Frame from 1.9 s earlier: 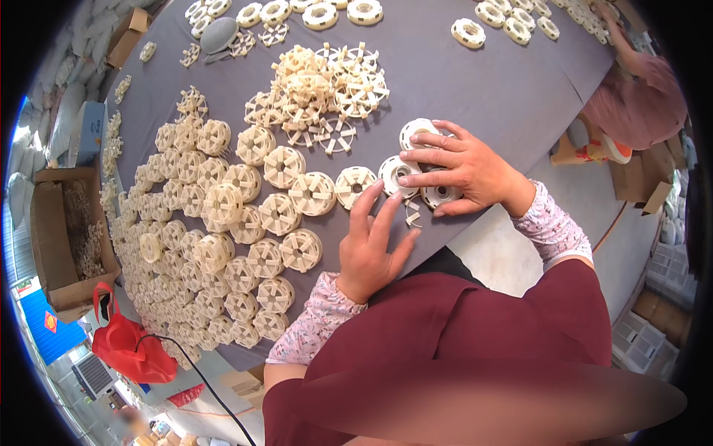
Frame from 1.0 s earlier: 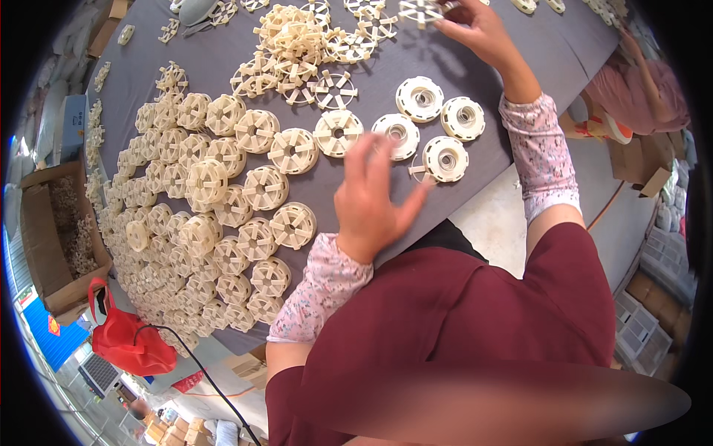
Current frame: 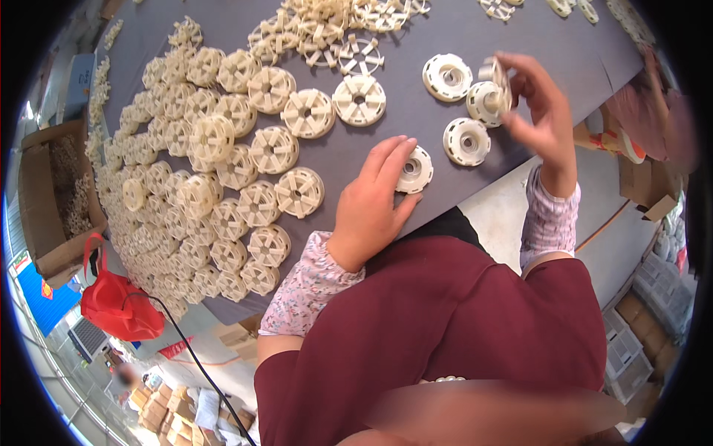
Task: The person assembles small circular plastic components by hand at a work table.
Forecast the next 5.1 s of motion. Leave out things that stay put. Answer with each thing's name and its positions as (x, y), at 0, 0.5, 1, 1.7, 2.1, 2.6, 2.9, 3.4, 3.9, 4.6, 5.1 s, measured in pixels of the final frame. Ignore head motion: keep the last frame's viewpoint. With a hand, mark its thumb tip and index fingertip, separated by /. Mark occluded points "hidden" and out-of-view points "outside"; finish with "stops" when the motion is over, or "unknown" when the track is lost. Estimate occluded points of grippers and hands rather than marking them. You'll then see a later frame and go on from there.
round white plastic base: (410, 169) (408, 175) (408, 176) (325, 148) stops
round white plastic base: (467, 142) (467, 142) (467, 141) (467, 141) (459, 147) (438, 157) (438, 157) (438, 158) (438, 158) (441, 163) (415, 143)
round white plastic base: (487, 104) (487, 104) (487, 104) (487, 104) (487, 104) (487, 104) (487, 104) (487, 104) (487, 104) (487, 104) (475, 114)
spoked plastic ring: (497, 87) (433, 179) (398, 177) (346, 155) stops
spoked plastic ring: hidden hidden hidden hidden (492, 41) (498, 15) (506, 26) (474, 109) (437, 157) (441, 161) (415, 142)
spoked plastic ring: hidden hidden hidden outside (443, 13) stops
left hand: (418, 195)/(414, 142) (414, 198)/(405, 163) (410, 194)/(401, 145) (468, 191)/(466, 139) (464, 175)/(455, 123) (443, 182)/(433, 129) (440, 183)/(429, 132) (438, 175)/(441, 148) (428, 175)/(425, 131) (439, 176)/(436, 133) (426, 171)/(415, 123)
right hand: (503, 116)/(495, 59) (461, 198)/(446, 151) (434, 195)/(408, 155) outside (487, 26)/(496, 3) (491, 22)/outside (510, 25)/outside (485, 134)/(477, 79) (455, 181)/(434, 137) (440, 185)/(438, 135) (470, 138)/(479, 88)

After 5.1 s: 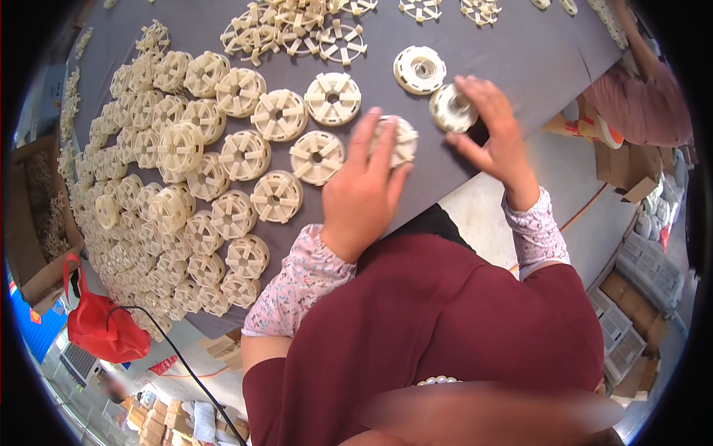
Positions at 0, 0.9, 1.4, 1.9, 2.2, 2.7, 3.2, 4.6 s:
round white plastic base: (392, 142) (349, 121) stops
round white plastic base: (453, 108) (440, 140) (429, 142) (430, 143) (429, 142) (429, 142) (431, 142) (346, 137)
spoked plastic ring: (392, 140) (349, 121) stops
spoked plastic ring: (420, 7) (486, 91) (486, 91) (437, 142) (464, 119) (460, 122) (433, 141) (346, 137)
left hand: (405, 169)/(391, 120) (442, 169)/(447, 120) (430, 161)/(425, 127) (425, 157)/(419, 121) (429, 156)/(429, 126) (433, 156)/(433, 131) (428, 162)/(422, 118) (433, 99)/(414, 49)
right hand: (448, 133)/(457, 81) (494, 82)/(494, 67) (491, 110)/(490, 71) (459, 163)/(444, 118) (482, 141)/(475, 98) (477, 144)/(470, 101) (453, 165)/(439, 120) (471, 12)/outside

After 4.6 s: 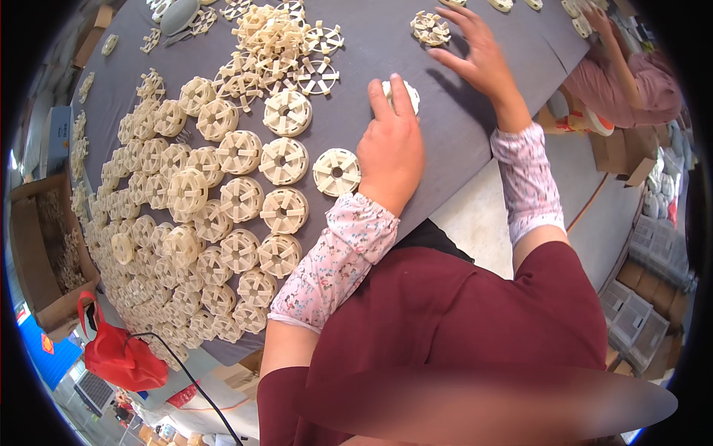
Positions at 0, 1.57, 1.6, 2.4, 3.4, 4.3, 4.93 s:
round white plastic base: (401, 98) (413, 163) (412, 162) (400, 159) (329, 142) stops
round white plastic base: hidden hidden hidden hidden (398, 116) (400, 157) (397, 157)
spoked plastic ring: (430, 28) (441, 116) (439, 119) (399, 158) (329, 142) stops
spoked plastic ring: hidden (444, 46) (444, 46) (444, 46) (444, 46) (425, 127) (442, 116)
left hand: (411, 126)/(387, 81) (420, 194)/(398, 137) (421, 194)/(398, 137) (407, 177)/(390, 133) (404, 183)/(379, 129) (408, 174)/(393, 133) (406, 172)/(397, 146)
right hand: (436, 34)/(441, 12) (455, 138)/(440, 92) (455, 137)/(441, 94) (415, 179)/(397, 135) (409, 137)/(384, 102) (426, 163)/(417, 114) (446, 138)/(444, 98)

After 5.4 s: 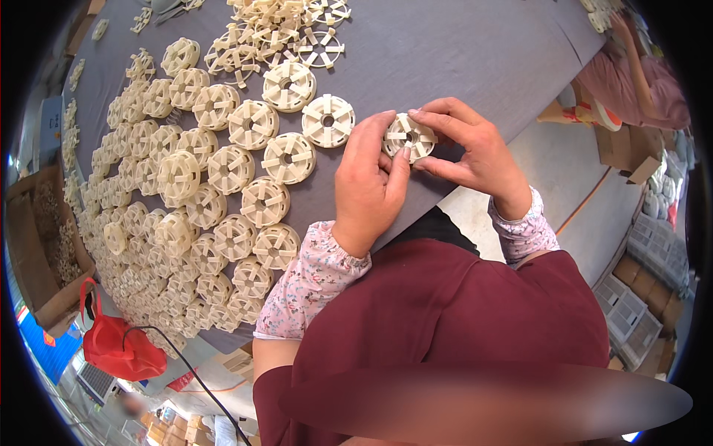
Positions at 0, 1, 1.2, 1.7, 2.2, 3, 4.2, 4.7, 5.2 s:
round white plastic base: (290, 158) (290, 158) (290, 158) (257, 163) hidden hidden hidden hidden hidden
round white plastic base: (328, 120) (328, 120) (328, 120) (274, 110) (294, 102) hidden hidden hidden hidden
round white plastic base: (408, 139) (369, 157) (372, 159) (319, 137) (310, 135) (294, 132) stops
round white plastic base: hidden hidden hidden hidden (469, 74) (469, 74) (439, 192) (439, 198) (441, 198)
round white plastic base: hidden hidden hidden (428, 59) (499, 146) stops
spoked plastic ring: (290, 158) (290, 158) (290, 158) (257, 163) hidden hidden hidden hidden hidden
spoked plastic ring: (328, 120) (328, 120) (328, 120) (274, 110) (294, 102) hidden hidden hidden hidden
spoked plastic ring: (409, 137) (369, 154) (371, 156) hidden hidden (294, 132) stops
spoked plastic ring: hidden hidden hidden hidden hidden (469, 138) (538, 115) (472, 204) (441, 195)
pile of spoked plastic rings: (271, 31) (271, 31) (271, 31) (271, 31) (327, 0) (369, 63) stops
left hand: (399, 153)/(390, 116) (382, 176)/(391, 156) (393, 179)/(400, 154) (344, 144)/(338, 112) (361, 137)/(359, 113) (407, 157)/(412, 130) (438, 213)/(419, 164) (438, 211)/(418, 165) (437, 208)/(422, 159)
right hand: (422, 162)/(413, 117) outside outside (379, 41)/(354, 6) (361, 42)/(338, 26) (468, 129)/(459, 120) (539, 106)/(547, 84) (477, 204)/(468, 164) (447, 204)/(432, 169)

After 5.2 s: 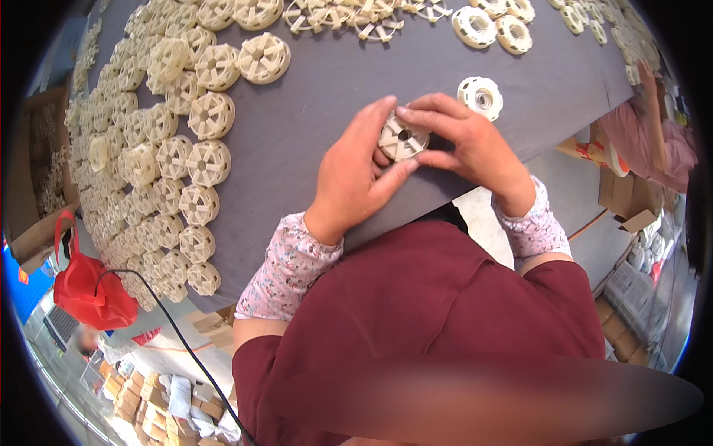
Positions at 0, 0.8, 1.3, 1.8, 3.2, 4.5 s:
round white plastic base: (403, 137) (279, 125) stops
round white plastic base: (480, 98) (417, 121) (383, 135) stops
spoked plastic ring: (403, 135) (279, 125) stops
spoked plastic ring: hidden hidden hidden hidden (392, 31) (443, 50)
pile of spoked plastic rings: (351, 14) (351, 14) (351, 14) outside stops
left hand: (403, 158)/(390, 101) (344, 150)/(306, 101) (399, 160)/(382, 104) (397, 159)/(385, 105) (384, 92)/(384, 69) (358, 87)/(376, 69)
right hand: (417, 158)/(401, 114) (424, 126)/(419, 68) outside outside (416, 39)/(394, 11) (437, 50)/(445, 24)

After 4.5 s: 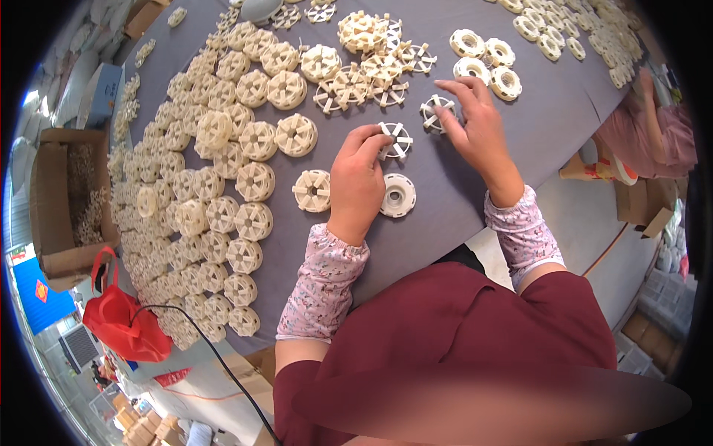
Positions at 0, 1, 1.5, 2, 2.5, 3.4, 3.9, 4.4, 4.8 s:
round white plastic base: (314, 191) (314, 191) (314, 191) (292, 191) (289, 201) stops
round white plastic base: (396, 195) (397, 191) (397, 192) (337, 178) stops
round white plastic base: (471, 72) (471, 72) (471, 72) (471, 72) (471, 72) (438, 168) (440, 174) (420, 201) (421, 200)
round white plastic base: (505, 83) (505, 83) (505, 83) (509, 86) (467, 139) stops
round white plastic base: (498, 52) (498, 52) (498, 52) (503, 53) (439, 108) stops
spoked plastic ring: (314, 191) (314, 191) (314, 191) (292, 191) (289, 201) stops
spoked plastic ring: (393, 140) (411, 151) (397, 190) (337, 178) stops
spoked plastic ring: (439, 114) (442, 111) (442, 111) (442, 111) (398, 163) (409, 185) (506, 113) (512, 125) (470, 178)
left hand: (374, 155)/(387, 140) (397, 204)/(389, 176) (397, 206)/(385, 167) (357, 193)/(331, 162) (418, 197)/(405, 158) (407, 209)/(401, 187) (454, 201)/(440, 156) (428, 226)/(419, 184) (421, 219)/(422, 188)
right hand: (434, 115)/(438, 90) (426, 172)/(410, 131) (411, 210)/(393, 172) (486, 65)/(493, 35) (450, 146)/(433, 110) (446, 186)/(436, 162) (506, 124)/(505, 109) (509, 143)/(506, 102) (472, 202)/(464, 154)

